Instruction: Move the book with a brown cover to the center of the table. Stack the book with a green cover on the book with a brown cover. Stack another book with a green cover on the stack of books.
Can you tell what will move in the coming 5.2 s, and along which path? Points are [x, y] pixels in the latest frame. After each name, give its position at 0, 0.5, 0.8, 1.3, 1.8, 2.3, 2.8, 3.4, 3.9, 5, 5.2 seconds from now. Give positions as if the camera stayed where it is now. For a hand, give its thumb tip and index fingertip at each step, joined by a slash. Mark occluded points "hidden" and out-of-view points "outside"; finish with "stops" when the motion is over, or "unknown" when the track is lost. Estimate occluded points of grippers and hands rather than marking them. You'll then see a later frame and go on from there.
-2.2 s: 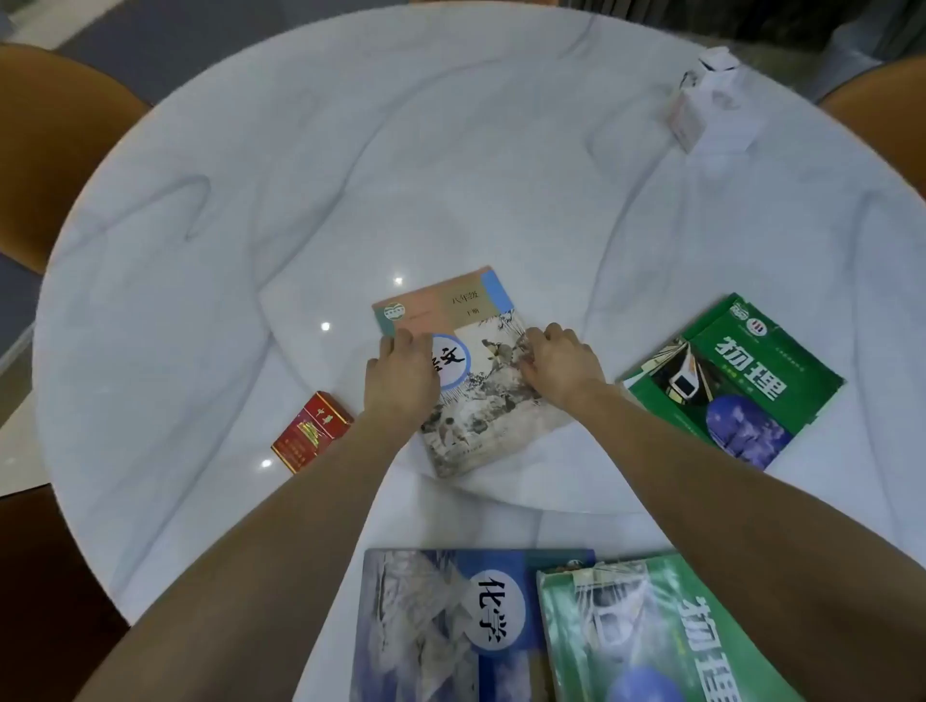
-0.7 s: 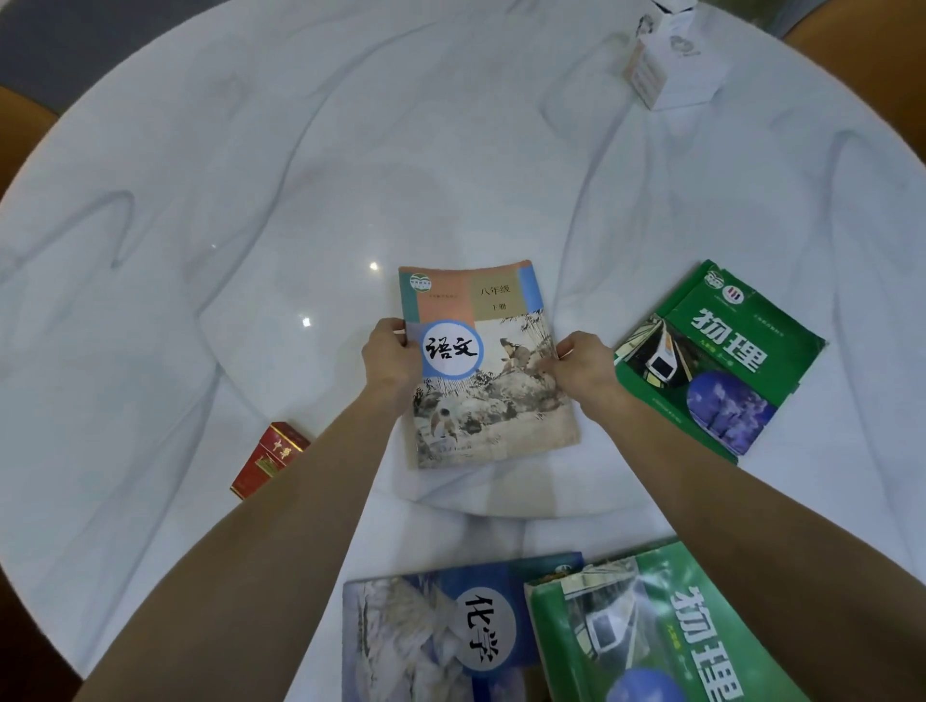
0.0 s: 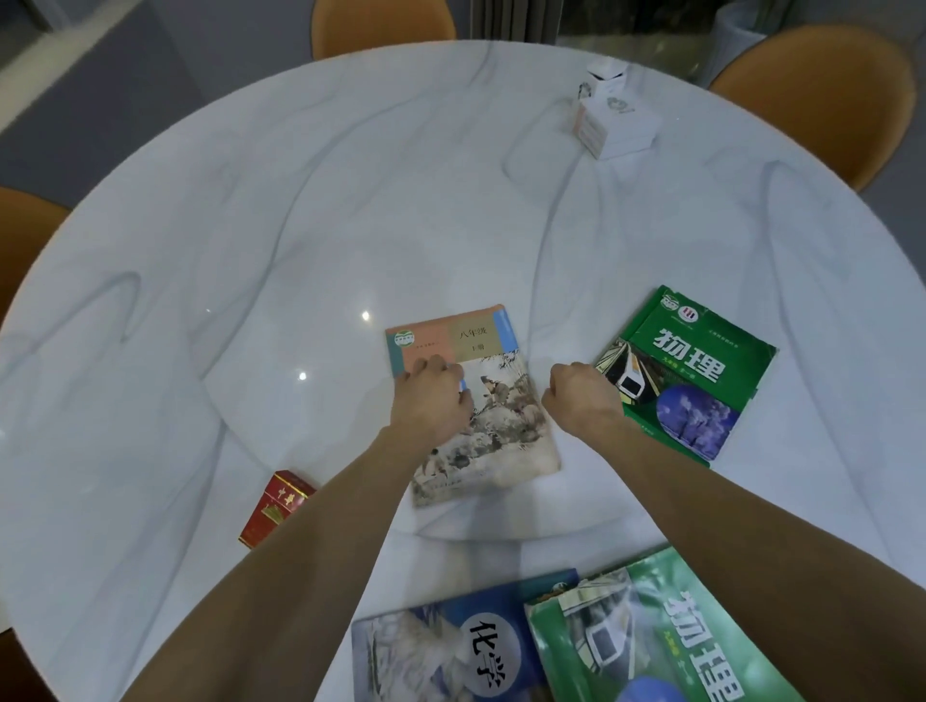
dark green physics textbook: [683, 375] [683, 375] [683, 375] [683, 383] [691, 382] [599, 350] [484, 376] [470, 394] [468, 395] [454, 392] [454, 392]
left hand: [462, 383]/[454, 373] [574, 363]/[562, 348] [617, 368]/[606, 349] [620, 352]/[603, 348] [623, 362]/[625, 359] [524, 353]/[523, 345] [417, 399]/[414, 391] [411, 423]/[405, 432] [413, 429]/[401, 438] [590, 523]/[588, 499] [615, 562]/[614, 534]
right hand: [551, 385]/[560, 382] [659, 385]/[666, 374] [708, 406]/[729, 400] [713, 423]/[734, 429] [746, 440]/[748, 431] [663, 385]/[661, 373] [552, 381]/[552, 365] [540, 399]/[540, 417] [534, 399]/[540, 415] [701, 587]/[703, 581] [736, 672]/[743, 671]

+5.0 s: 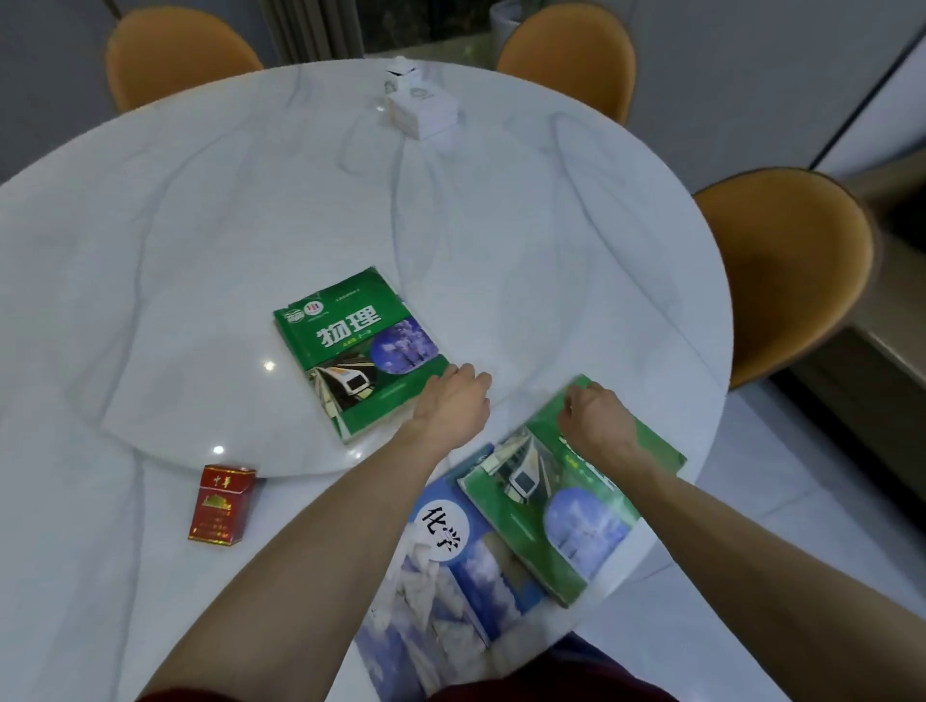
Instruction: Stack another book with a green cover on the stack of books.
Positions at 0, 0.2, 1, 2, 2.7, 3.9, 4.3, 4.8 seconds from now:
glossy light green physics textbook: [570, 486] [570, 486] [576, 479] [433, 345] [373, 346] [366, 342] stops
left hand: [482, 393]/[479, 381] [512, 417]/[508, 403] [536, 425]/[535, 420] [358, 362]/[363, 360] [308, 374]/[312, 376] [307, 377]/[314, 392] [309, 383]/[315, 399] [349, 411]/[346, 403]
right hand: [570, 405]/[574, 405] [612, 453]/[619, 454] [620, 522]/[630, 522] [494, 323]/[488, 312] [419, 313]/[410, 308] [420, 307]/[413, 311] [422, 315]/[419, 313] [454, 363]/[455, 357]

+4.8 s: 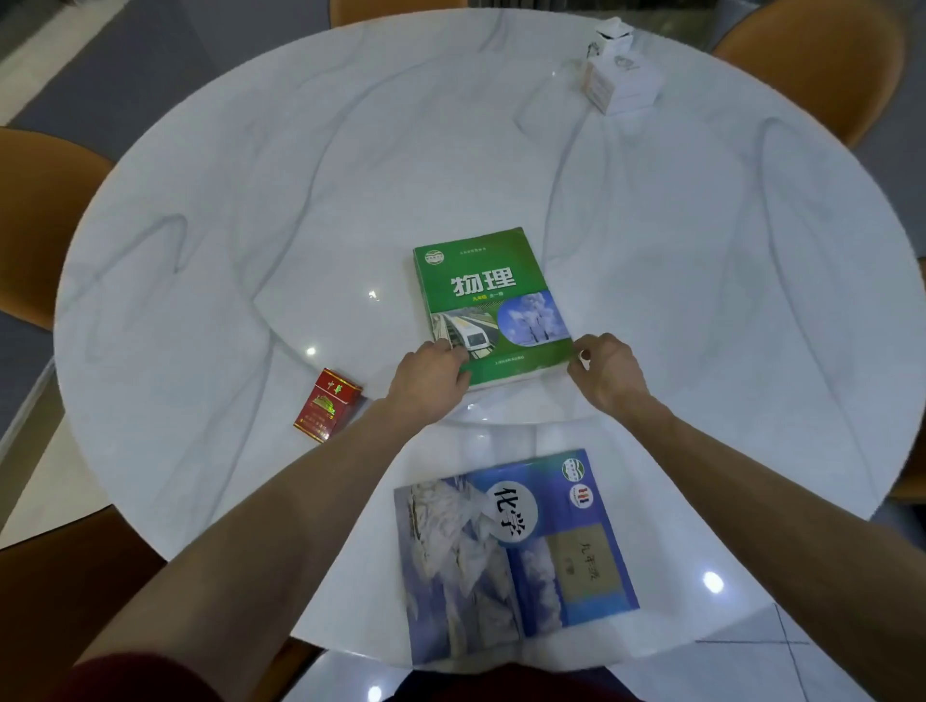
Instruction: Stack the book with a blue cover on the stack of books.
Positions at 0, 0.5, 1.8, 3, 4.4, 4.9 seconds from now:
blue chemistry textbook: [514, 553] [514, 553] [542, 527] [506, 311] [494, 303] [492, 302]
left hand: [463, 366]/[459, 358] [485, 447]/[486, 429] [500, 466]/[519, 450] [442, 303]/[439, 294] [434, 303]/[425, 311] [416, 305]/[414, 319]
right hand: [577, 356]/[578, 349] [588, 499]/[593, 490] [593, 580]/[613, 572] [567, 293]/[559, 285] [549, 285]/[545, 294] [532, 272]/[533, 272]

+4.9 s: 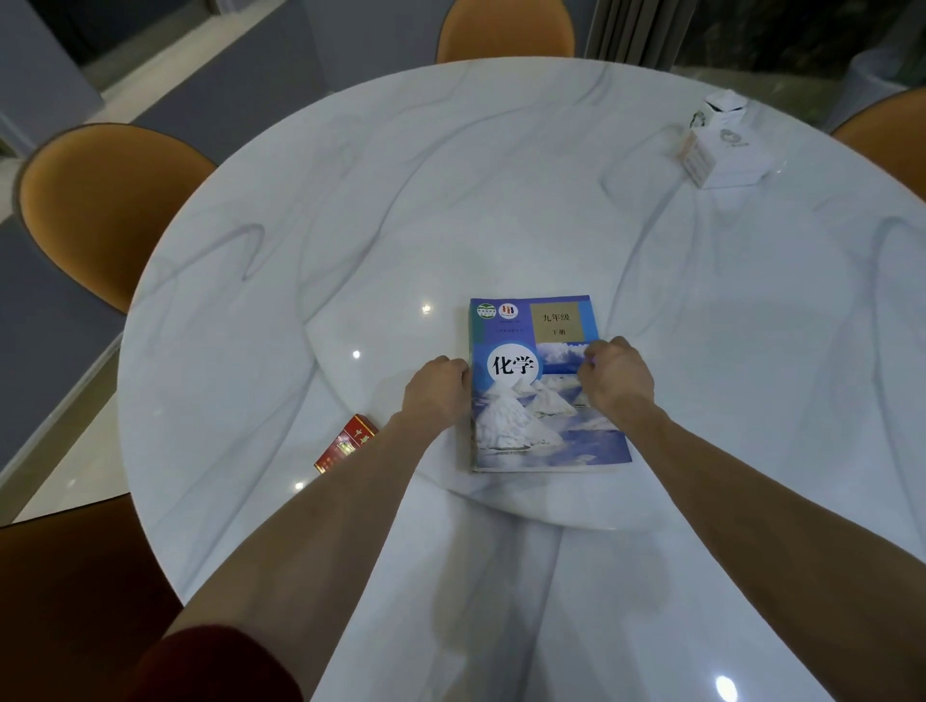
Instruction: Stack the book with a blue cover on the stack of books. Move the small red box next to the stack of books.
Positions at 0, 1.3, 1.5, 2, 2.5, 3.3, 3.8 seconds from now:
small red box: [347, 444] [356, 449] [353, 453] [371, 438] [529, 430] [887, 519] [917, 524]
left hand: [460, 369]/[455, 379] [344, 481]/[355, 415] [344, 487]/[352, 417] [374, 478]/[372, 401] [530, 474]/[534, 393] [894, 566]/[892, 492] outside/[921, 503]
right hand: [589, 357]/[590, 355] [352, 467]/[371, 428] [356, 463]/[371, 426] [390, 443]/[389, 409] [545, 441]/[553, 409] outside/[916, 504] outside

